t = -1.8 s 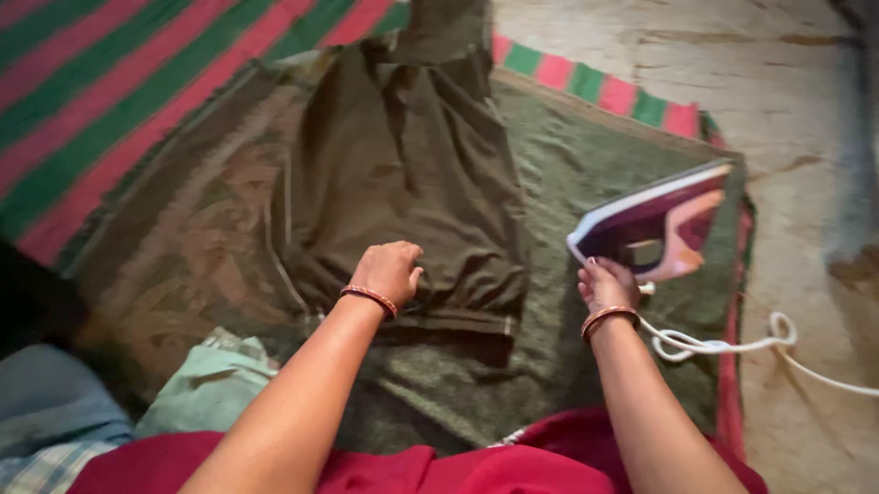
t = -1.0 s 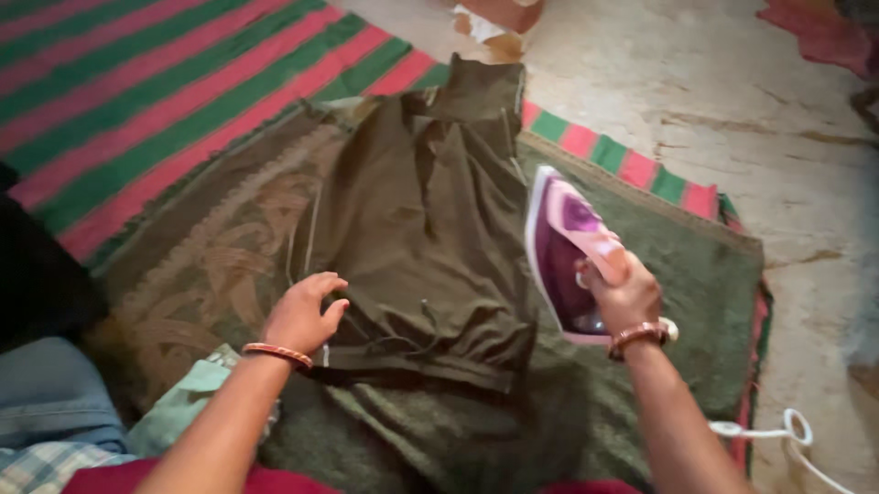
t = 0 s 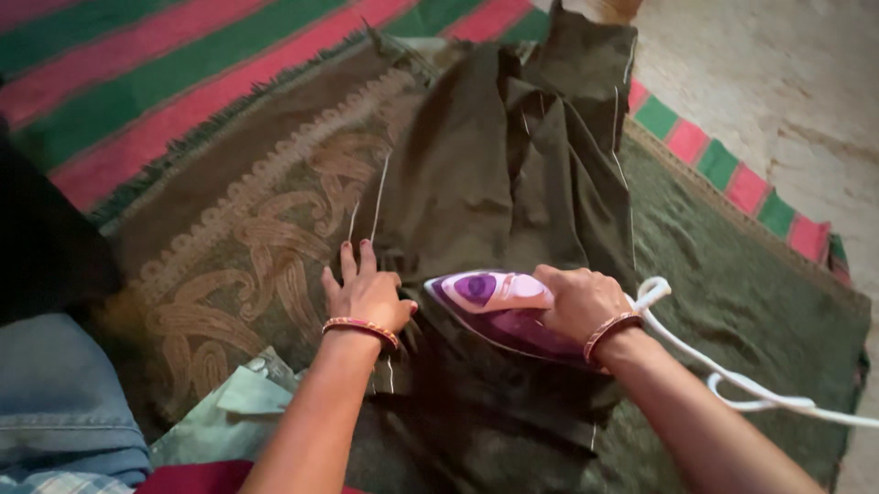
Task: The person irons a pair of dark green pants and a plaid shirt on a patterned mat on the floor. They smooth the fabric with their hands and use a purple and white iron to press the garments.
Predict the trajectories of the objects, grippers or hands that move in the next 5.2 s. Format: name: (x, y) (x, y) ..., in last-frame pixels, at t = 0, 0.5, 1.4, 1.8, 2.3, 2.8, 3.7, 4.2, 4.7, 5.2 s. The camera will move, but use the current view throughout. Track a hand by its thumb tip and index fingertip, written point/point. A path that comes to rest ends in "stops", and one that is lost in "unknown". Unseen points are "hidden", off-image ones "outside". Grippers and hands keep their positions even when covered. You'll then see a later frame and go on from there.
purple and white iron: (511, 310) (503, 302) (512, 279) (529, 338) (774, 265) (763, 326) (758, 362) stops
dark green pants: (505, 220) (505, 220) (505, 220) (505, 220) (505, 220) (505, 220) (522, 239) (522, 285) (496, 336) (496, 323)
left hand: (412, 311)/(396, 287) (415, 306)/(379, 269) (407, 322)/(385, 267) (409, 326)/(393, 273) (442, 341)/(450, 293) (445, 337)/(456, 293) (390, 284)/(390, 259) (370, 375)/(361, 352) (358, 372)/(333, 347) (363, 347)/(355, 312)
right hand: (544, 307)/(544, 284) (528, 300)/(527, 268) (532, 275)/(529, 248) (556, 334)/(561, 302) (782, 270)/(804, 277) (756, 337)/(768, 349) (651, 349)/(647, 304) (654, 403)/(638, 396) (628, 420)/(626, 407) (603, 411)/(616, 354)

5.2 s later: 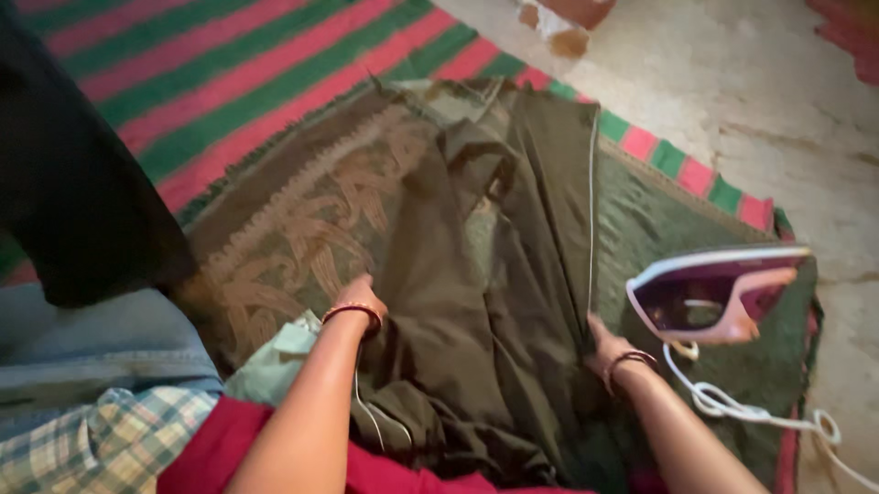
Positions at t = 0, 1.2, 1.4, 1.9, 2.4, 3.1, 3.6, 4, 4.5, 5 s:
dark green pants: (488, 295) (470, 220) (488, 258) (493, 288) (461, 245) (467, 261) (472, 262) (485, 246) (491, 239) (456, 238)
left hand: (379, 307)/(372, 283) (408, 219)/(381, 208) (419, 260)/(415, 235) (378, 227)/(370, 219) (369, 220)/(359, 212) (387, 242)/(370, 219) (392, 264)/(386, 255) (364, 213)/(339, 181) (367, 201)/(347, 172) (366, 204)/(350, 175)
right hand: (586, 364)/(593, 317) (425, 269)/(420, 286) (448, 244)/(448, 263) (444, 207)/(466, 209) (469, 217)/(457, 221) (450, 190)/(461, 191) (484, 228)/(488, 225) (496, 198)/(504, 197) (451, 140)/(465, 138) (426, 113)/(434, 102)

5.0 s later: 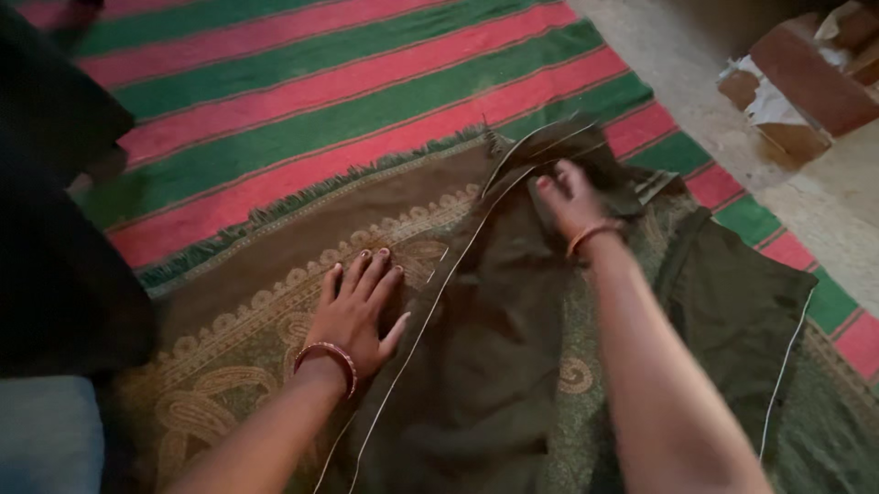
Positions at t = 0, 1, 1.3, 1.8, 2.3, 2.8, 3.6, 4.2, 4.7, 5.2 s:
dark green pants: (529, 370) (509, 472) (525, 475) outside outside outside (543, 487) (532, 491) (516, 458) (527, 462)
left hand: (403, 318)/(395, 265) (404, 324)/(394, 324) (387, 408)/(378, 383) (346, 492)/(366, 476) outside/(391, 488) outside outside outside outside outside
right hand: (541, 181)/(558, 163) (506, 445)/(546, 425) (536, 486)/(543, 462) outside outside outside outside outside outside outside

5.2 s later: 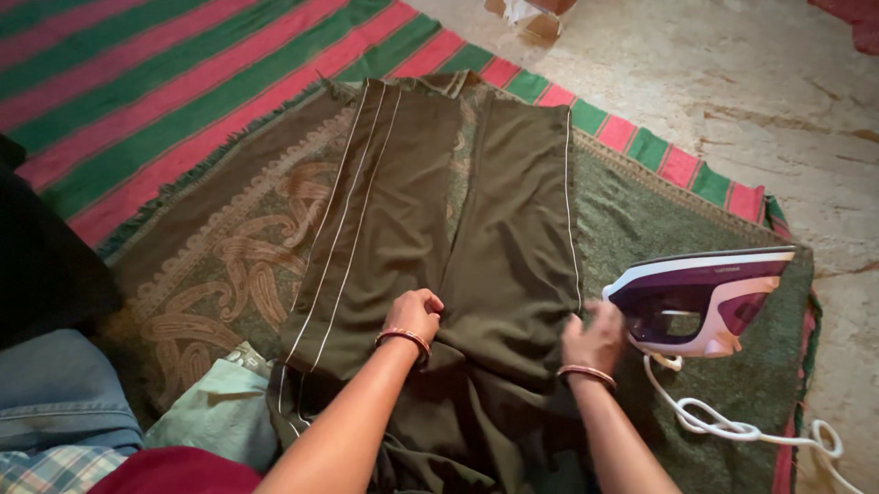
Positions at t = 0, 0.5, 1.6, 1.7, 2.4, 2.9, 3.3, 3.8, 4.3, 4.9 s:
purple and white iron: (694, 302) (694, 302) (640, 246) (608, 240) (531, 172) (530, 177) (522, 234) (536, 163) (497, 164) (434, 154)
dark green pants: (442, 295) (440, 294) (451, 279) stops
left hand: (432, 317)/(436, 309) (431, 320)/(431, 313) (463, 278)/(421, 226) (463, 283)/(422, 228) (461, 278)/(425, 222) (461, 277)/(425, 222) (459, 282)/(423, 230) (460, 280)/(426, 228) (457, 285)/(454, 251) (455, 292)/(455, 265)
right hand: (574, 319)/(591, 311) (532, 296)/(562, 266) (634, 276)/(655, 267) (607, 259)/(621, 247) (526, 163)/(552, 151) (527, 169)/(539, 153) (536, 225)/(544, 216) (531, 151)/(554, 134) (510, 149)/(521, 140) (439, 140)/(447, 119)

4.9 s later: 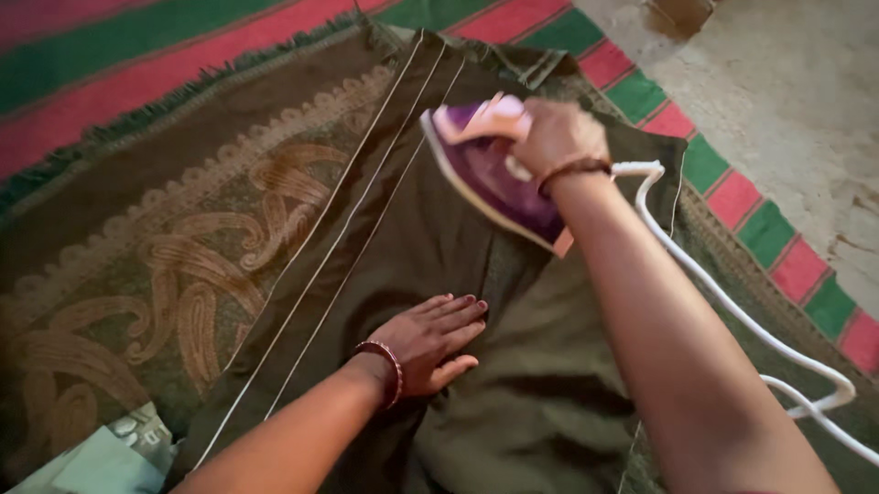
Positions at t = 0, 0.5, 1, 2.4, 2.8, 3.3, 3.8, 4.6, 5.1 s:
purple and white iron: (494, 167) (498, 186) (735, 259) outside outside outside outside outside hidden
dark green pants: (474, 316) (474, 316) (474, 316) (440, 389) (449, 410) (453, 384) (482, 347) hidden hidden
left hand: (469, 363)/(479, 323) (470, 364)/(478, 325) (467, 356)/(474, 322) (403, 430)/(391, 323) (292, 454)/(321, 387) (365, 426)/(336, 292) (349, 389)/(345, 358) unknown
right hand: (507, 148)/(527, 121) (513, 182)/(523, 151) (726, 242)/(754, 219) outside/(604, 492) (592, 475)/(612, 442) (584, 455)/(625, 411) outside/(585, 485) unknown

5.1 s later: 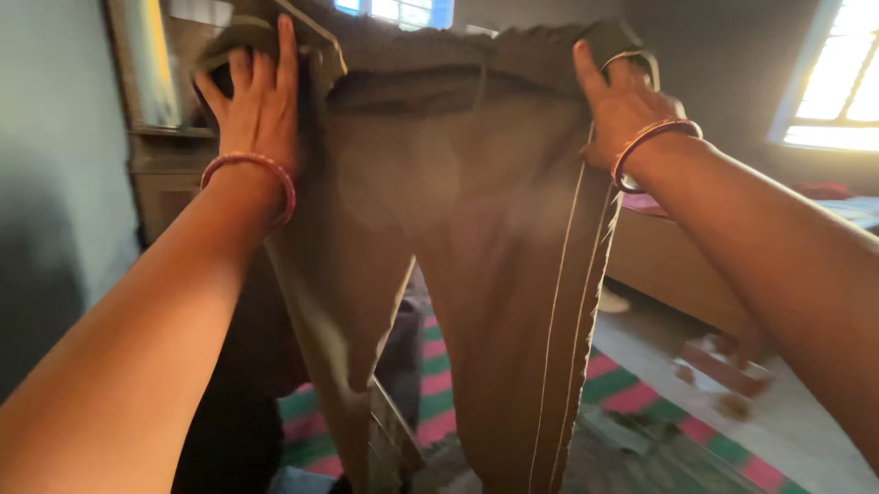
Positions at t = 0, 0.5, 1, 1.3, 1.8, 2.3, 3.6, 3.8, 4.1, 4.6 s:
dark green pants: (433, 213) (408, 188) (389, 168) (371, 204) (363, 212) (342, 247) (284, 291) stops
plaid shirt: outside outside outside outside outside outside outside outside outside (597, 432)
left hand: (276, 103)/(278, 11) (272, 32)/outside (215, 24)/outside (210, 101)/(231, 30) (196, 107)/(212, 36) (250, 211)/(239, 140) outside/(306, 481) outside outside (649, 344)/(642, 328)
right hand: (585, 160)/(586, 42) (573, 94)/(584, 86) (497, 138)/(494, 75) (495, 177)/(488, 99) (491, 189)/(489, 115) (462, 196)/(444, 144) (429, 415)/(422, 368) (450, 431)/(435, 383) (524, 457)/(510, 403) (649, 447)/(653, 367)

